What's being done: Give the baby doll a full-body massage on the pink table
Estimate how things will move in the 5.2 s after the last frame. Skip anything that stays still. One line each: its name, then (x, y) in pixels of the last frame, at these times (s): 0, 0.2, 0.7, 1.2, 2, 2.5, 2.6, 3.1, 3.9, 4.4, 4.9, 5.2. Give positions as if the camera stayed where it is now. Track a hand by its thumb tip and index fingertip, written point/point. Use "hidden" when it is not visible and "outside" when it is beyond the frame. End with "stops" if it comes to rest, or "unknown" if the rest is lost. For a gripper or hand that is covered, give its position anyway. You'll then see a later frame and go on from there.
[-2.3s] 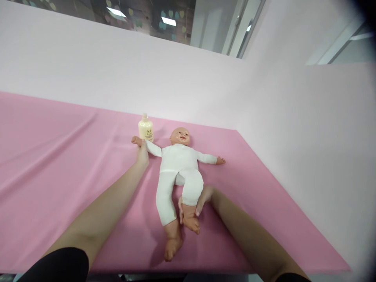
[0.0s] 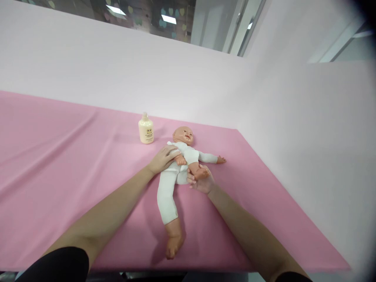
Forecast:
left hand: (175, 159)/(181, 154) (175, 159)/(181, 154) (175, 159)/(181, 154) (175, 159)/(181, 153) (175, 159)/(180, 153) (175, 159)/(180, 153) (175, 159)/(180, 153) (175, 159)/(180, 153) (142, 141)/(141, 142) (157, 143)/(154, 138) (174, 158)/(176, 150) (156, 143)/(153, 139)
right hand: (197, 164)/(190, 171) (197, 164)/(189, 171) (197, 164)/(189, 172) (197, 164)/(189, 171) (197, 165)/(188, 171) (197, 165)/(188, 171) (197, 165)/(188, 171) (197, 165)/(188, 171) (202, 216)/(187, 214) (208, 183)/(194, 188) (199, 164)/(190, 171) (197, 178)/(188, 187)

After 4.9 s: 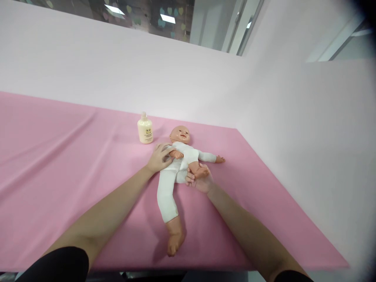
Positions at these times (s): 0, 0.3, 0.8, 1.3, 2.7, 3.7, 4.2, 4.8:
left hand: (173, 157)/(175, 149) (156, 143)/(153, 139) (141, 141)/(140, 142) (174, 160)/(178, 152) (139, 140)/(142, 140) (146, 139)/(147, 138) unknown
right hand: (198, 163)/(190, 170) (196, 178)/(188, 187) (199, 192)/(183, 199) (200, 161)/(193, 172) (202, 190)/(186, 195) (208, 192)/(191, 196) (199, 163)/(192, 171) (197, 164)/(190, 170)

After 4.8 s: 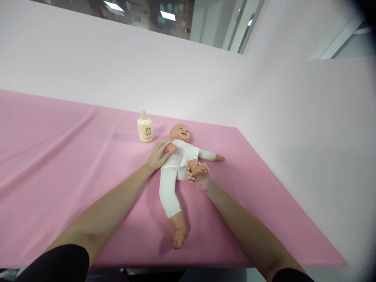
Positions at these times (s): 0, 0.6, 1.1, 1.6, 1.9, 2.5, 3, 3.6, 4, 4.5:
left hand: (173, 154)/(174, 145) (141, 138)/(143, 136) (145, 137)/(144, 134) (173, 156)/(174, 146) (174, 160)/(178, 150) (174, 160)/(179, 151) (164, 144)/(162, 139) (140, 138)/(141, 136) (147, 137)/(145, 134) (174, 158)/(177, 148)
right hand: (197, 162)/(190, 169) (201, 205)/(188, 207) (208, 183)/(194, 188) (200, 161)/(193, 170) (200, 160)/(191, 169) (196, 161)/(188, 169) (202, 168)/(190, 174) (205, 201)/(190, 206) (207, 184)/(194, 192) (200, 160)/(194, 170)

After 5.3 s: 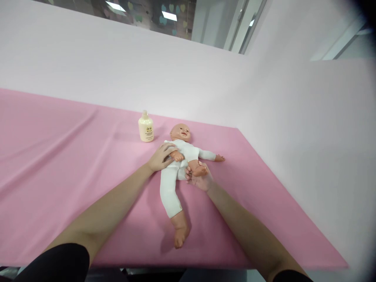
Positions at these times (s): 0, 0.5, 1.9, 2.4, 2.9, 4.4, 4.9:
right hand: (199, 161)/(191, 169) (200, 171)/(190, 178) (210, 183)/(196, 193) (205, 164)/(197, 173) (200, 161)/(192, 168) (200, 182)/(187, 191) unknown

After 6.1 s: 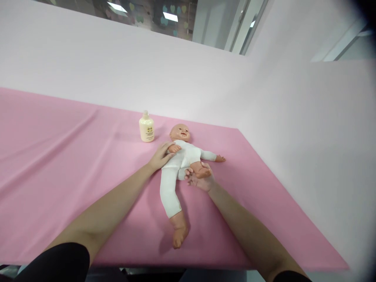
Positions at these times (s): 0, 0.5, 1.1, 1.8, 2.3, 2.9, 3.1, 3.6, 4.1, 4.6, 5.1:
left hand: (174, 153)/(175, 145) (141, 137)/(146, 135) (148, 137)/(147, 135) (176, 157)/(178, 148) (161, 142)/(159, 137) (141, 137)/(146, 136) (142, 137)/(148, 136) (166, 145)/(164, 139) (175, 157)/(177, 148) (152, 138)/(152, 136) (144, 137)/(148, 137)
right hand: (200, 162)/(194, 171) (202, 193)/(191, 202) (208, 195)/(193, 202) (200, 160)/(192, 169) (206, 179)/(192, 185) (205, 210)/(195, 206) (208, 203)/(194, 207) (204, 162)/(195, 172) (200, 159)/(193, 169) (202, 188)/(189, 196) (202, 199)/(188, 207)

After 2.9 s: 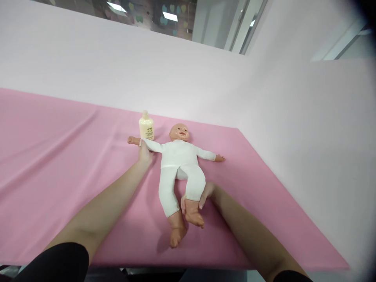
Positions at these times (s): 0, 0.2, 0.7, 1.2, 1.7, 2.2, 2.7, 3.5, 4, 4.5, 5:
left hand: (140, 137)/(146, 136) (142, 137)/(147, 136) (166, 145)/(164, 139) (175, 156)/(177, 147) (151, 137)/(152, 135) (143, 137)/(147, 137) (163, 144)/(163, 139) (175, 160)/(179, 150) (145, 136)/(149, 137) (141, 137)/(148, 137) (170, 152)/(171, 145)
right hand: (205, 209)/(194, 206) (208, 203)/(193, 206) (204, 161)/(195, 172) (200, 159)/(193, 169) (202, 187)/(189, 195) (201, 199)/(188, 206) (204, 166)/(194, 175) (199, 159)/(193, 168) (204, 185)/(191, 195) (207, 194)/(192, 200) (204, 160)/(196, 172)

